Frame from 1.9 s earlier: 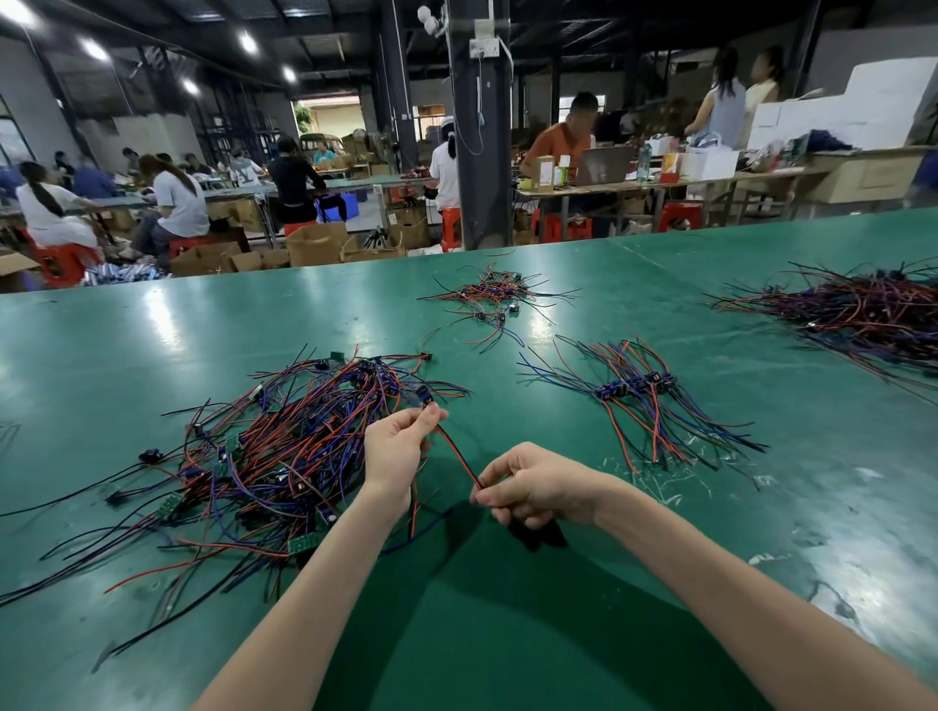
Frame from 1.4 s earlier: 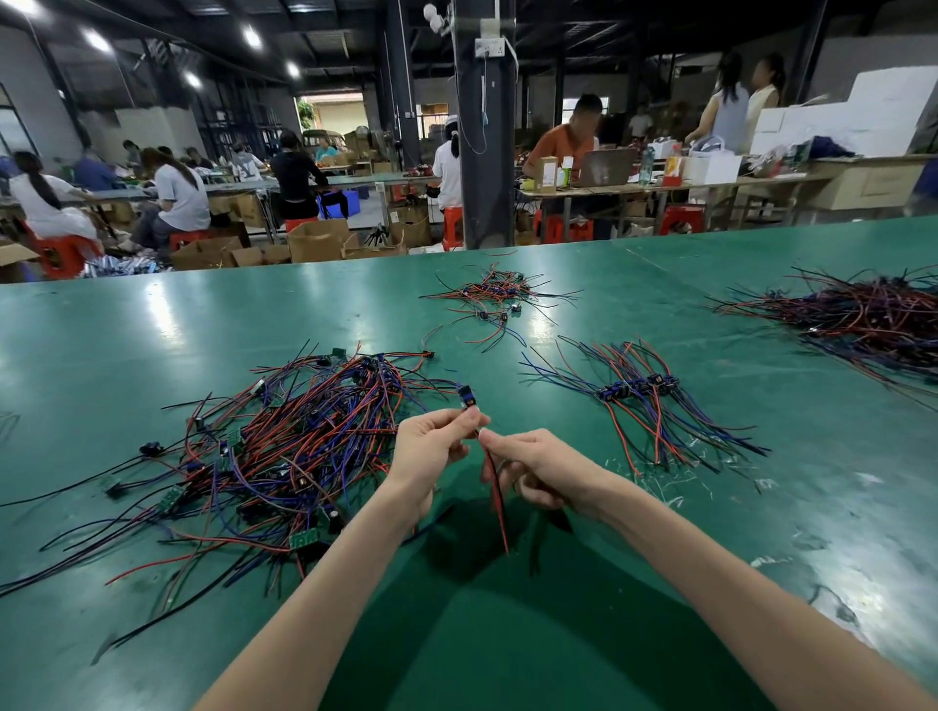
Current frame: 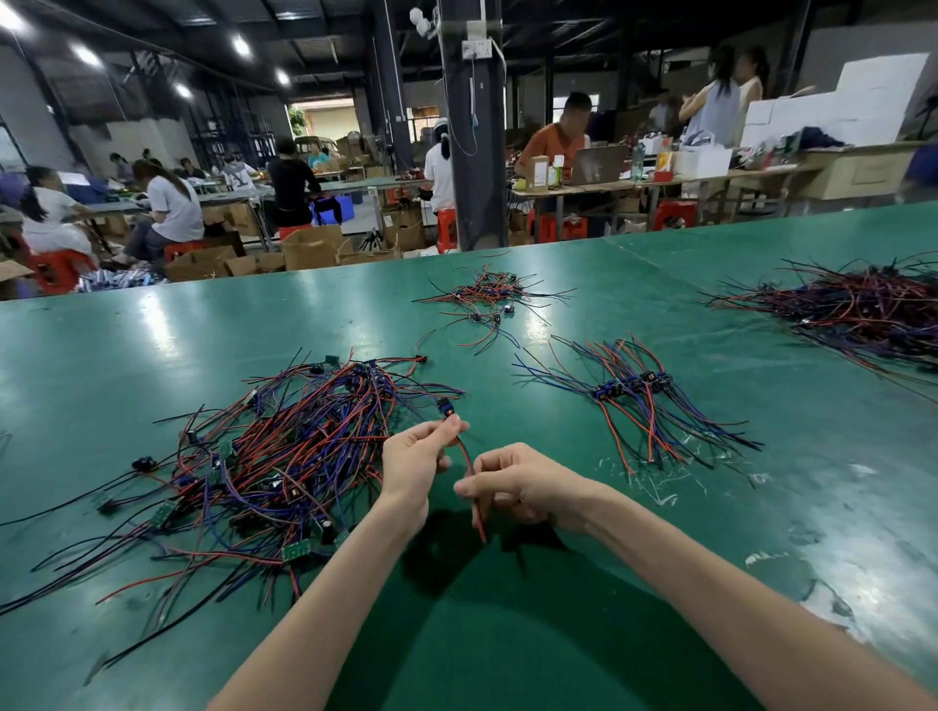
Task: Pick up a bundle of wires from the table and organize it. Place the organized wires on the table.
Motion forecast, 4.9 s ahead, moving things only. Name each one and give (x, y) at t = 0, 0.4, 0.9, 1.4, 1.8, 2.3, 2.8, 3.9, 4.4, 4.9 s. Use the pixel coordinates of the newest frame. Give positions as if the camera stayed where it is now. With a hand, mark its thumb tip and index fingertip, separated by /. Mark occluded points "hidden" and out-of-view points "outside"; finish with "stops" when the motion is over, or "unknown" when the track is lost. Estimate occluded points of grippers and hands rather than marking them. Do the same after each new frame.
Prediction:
small circuit board with red, black and blue wires: (446, 408) (486, 403) (628, 391) (622, 386) (615, 388) (615, 388) hidden hidden hidden hidden
small circuit board with red, black and blue wires: hidden (410, 442) (410, 442) (410, 442) (410, 442) (417, 449) (496, 432) (514, 468) stops
left hand: (456, 419)/(464, 428) (480, 426)/(494, 432) (479, 434)/(498, 438) (479, 441)/(485, 433) (402, 438)/(391, 432) (413, 438)/(400, 429) (495, 438)/(487, 423) (498, 430)/(508, 443) (492, 427)/(500, 426) (481, 431)/(490, 432)
right hand: (454, 486)/(476, 491) (488, 436)/(494, 454) (626, 392)/(634, 409) (625, 391)/(635, 385) (550, 422)/(551, 421) (532, 434)/(527, 435) (501, 422)/(496, 431) (499, 452)/(488, 454) (493, 444)/(497, 464) (492, 448)/(493, 477)

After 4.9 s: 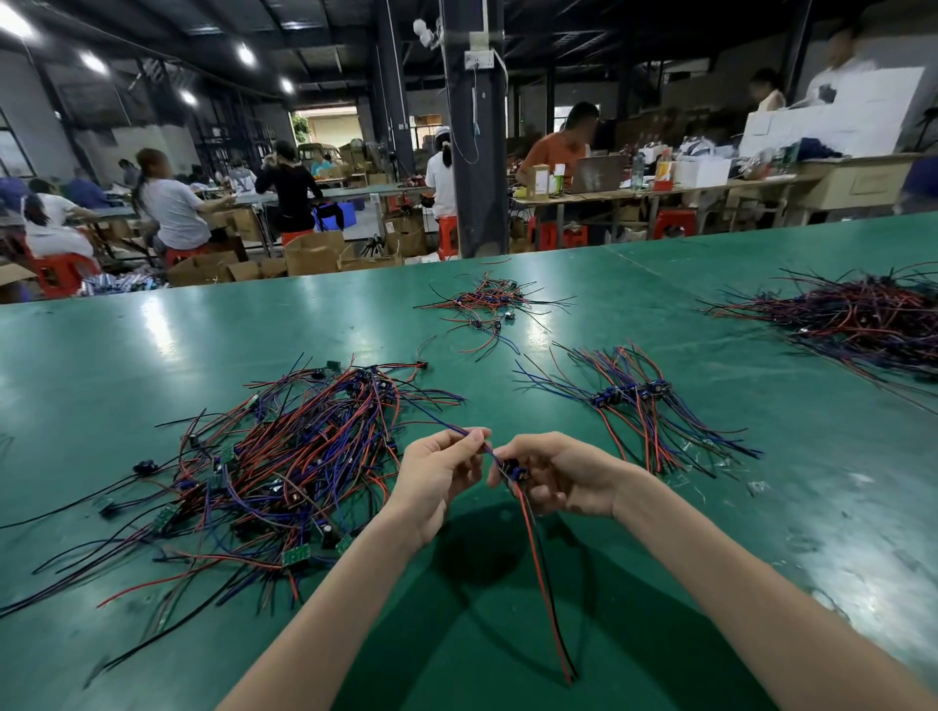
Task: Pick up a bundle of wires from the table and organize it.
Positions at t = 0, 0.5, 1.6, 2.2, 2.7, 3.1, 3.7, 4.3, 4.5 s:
small circuit board with red, black and blue wires: (514, 472) (519, 478) (507, 486) (510, 474) (515, 480) (515, 483) (512, 484) (508, 489) (507, 490)
left hand: (481, 437)/(489, 438) (494, 445)/(500, 458) (486, 449)/(491, 446) (483, 440)/(494, 437) (492, 443)/(496, 444) (494, 452)/(502, 453) (492, 453)/(492, 459) (453, 439)/(456, 448) (439, 429)/(439, 438)
right hand: (491, 454)/(492, 483) (498, 465)/(499, 488) (486, 473)/(491, 494) (484, 456)/(489, 486) (493, 463)/(493, 485) (493, 464)/(492, 485) (492, 468)/(492, 485) (488, 474)/(490, 497) (487, 478)/(491, 498)

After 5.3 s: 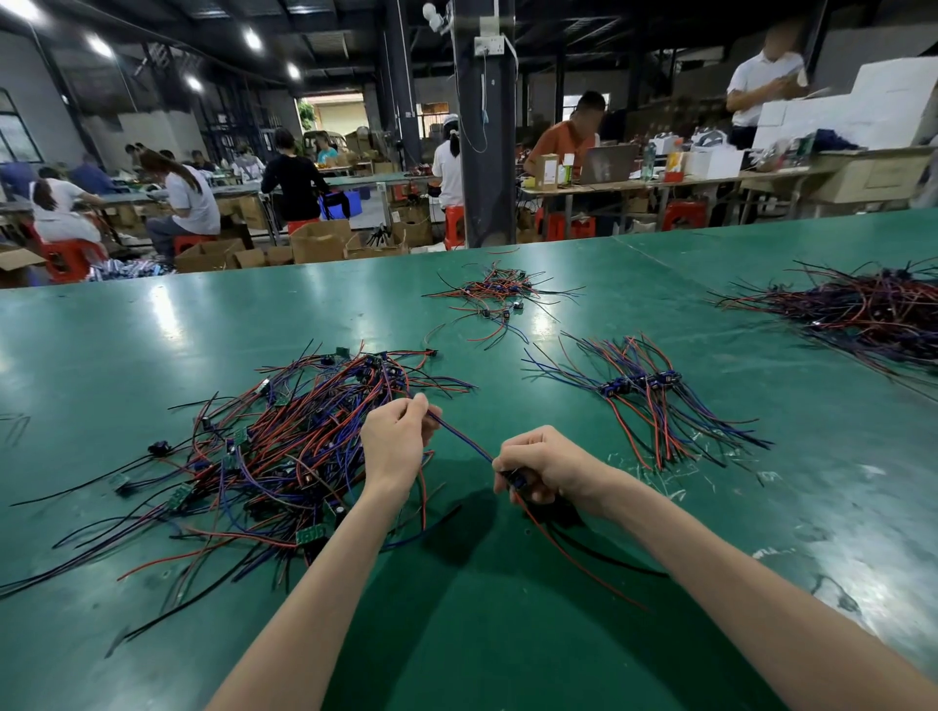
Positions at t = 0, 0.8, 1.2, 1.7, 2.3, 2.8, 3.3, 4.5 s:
small circuit board with red, black and blue wires: (514, 478) (514, 470) (515, 470) (513, 477) (512, 479) (511, 483) (511, 484) (519, 442)
left hand: (417, 393)/(441, 415) (504, 436)/(503, 438) (494, 424)/(489, 430) (433, 398)/(428, 406) (420, 390)/(426, 402) (418, 388)/(422, 398) (409, 389)/(420, 403) (525, 447)/(527, 458)
right hand: (497, 466)/(504, 483) (499, 452)/(495, 468) (499, 451)/(504, 468) (493, 464)/(497, 483) (493, 465)/(499, 486) (494, 468)/(499, 491) (492, 470)/(498, 493) (511, 425)/(504, 443)

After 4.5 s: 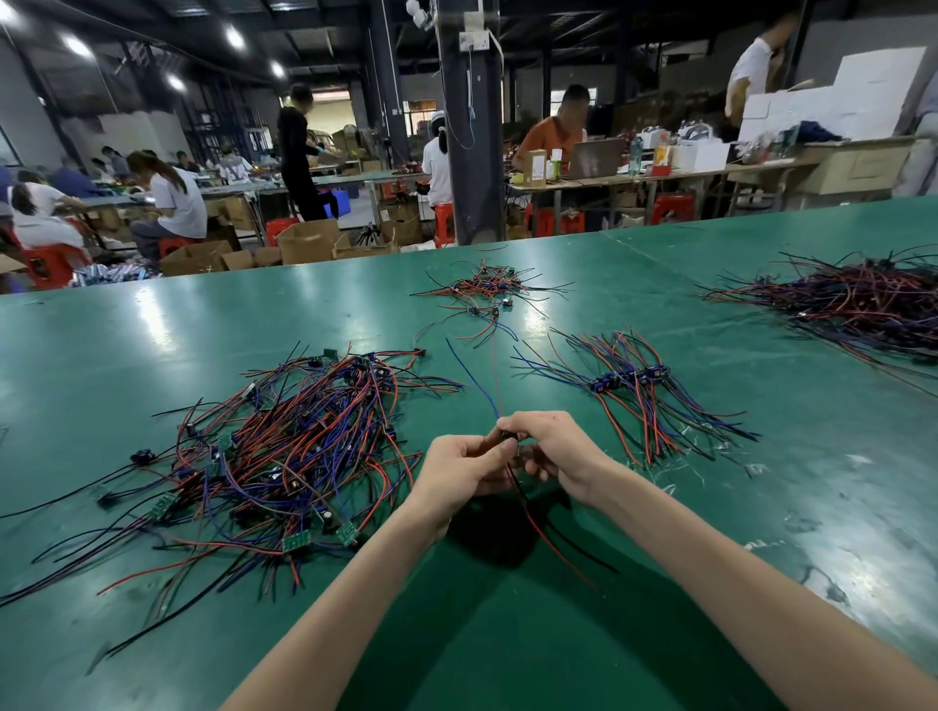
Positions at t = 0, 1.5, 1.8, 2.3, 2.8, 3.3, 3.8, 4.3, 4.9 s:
small circuit board with red, black and blue wires: (507, 441) (447, 405) (407, 394) (390, 387) (407, 390) (463, 406) (461, 412) (426, 402) (413, 397)
left hand: (513, 445)/(516, 456) (465, 416)/(457, 421) (428, 398)/(422, 404) (410, 390)/(407, 392) (428, 395)/(426, 405) (480, 418)/(478, 429) (476, 421)/(474, 429) (442, 406)/(440, 412) (430, 400)/(430, 409)
right hand: (499, 424)/(492, 442) (471, 469)/(481, 476) (461, 482)/(470, 487) (468, 481)/(469, 490) (460, 457)/(463, 478) (473, 450)/(477, 463) (478, 458)/(474, 468) (474, 470)/(465, 478) (474, 471)/(466, 478)

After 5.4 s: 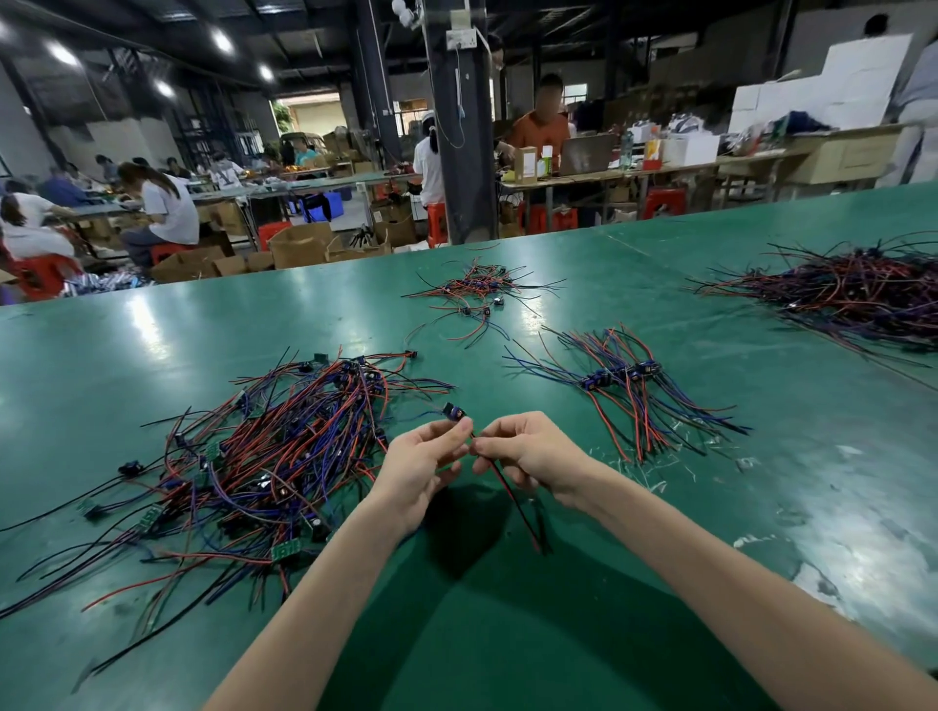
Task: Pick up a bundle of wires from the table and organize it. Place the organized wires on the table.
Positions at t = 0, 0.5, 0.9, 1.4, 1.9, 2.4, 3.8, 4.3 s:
small circuit board with red, black and blue wires: (454, 413) (593, 380) (609, 385) (600, 380) (600, 380) (600, 380) hidden hidden
small circuit board with red, black and blue wires: hidden hidden hidden hidden hidden hidden (278, 455) (429, 455)
left hand: (471, 423)/(466, 423) (449, 412)/(451, 416) (387, 426)/(381, 401) (362, 437)/(365, 432) (367, 401)/(370, 404) (467, 464)/(473, 450) (308, 445)/(313, 448) (351, 385)/(354, 393)
right hand: (472, 443)/(476, 451) (605, 394)/(591, 385) (622, 412)/(624, 405) (580, 402)/(584, 394) (515, 431)/(508, 424) (502, 443)/(496, 417) (463, 473)/(460, 455) (462, 466)/(451, 441)

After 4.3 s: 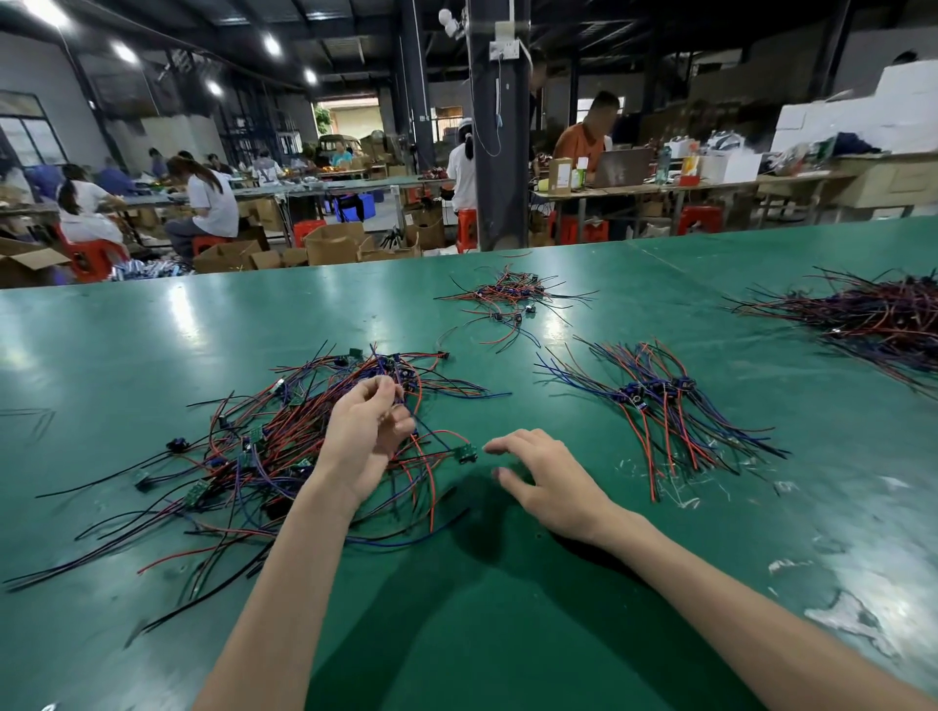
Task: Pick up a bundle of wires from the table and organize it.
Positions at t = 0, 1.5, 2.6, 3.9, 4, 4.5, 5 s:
small circuit board with red, black and blue wires: (463, 453) (509, 426) (523, 424) (514, 494) (513, 493) (511, 505) (510, 503)
left hand: (391, 380)/(395, 387) (478, 419)/(487, 412) (519, 445)/(533, 447) (511, 454)/(509, 448) (510, 453)/(506, 448) (450, 409)/(453, 425) (419, 401)/(432, 413)
right hand: (493, 467)/(483, 441) (496, 436)/(500, 407) (531, 409)/(521, 417) (497, 477)/(492, 476) (496, 477)/(492, 480) (485, 489)/(496, 493) (486, 485)/(494, 489)

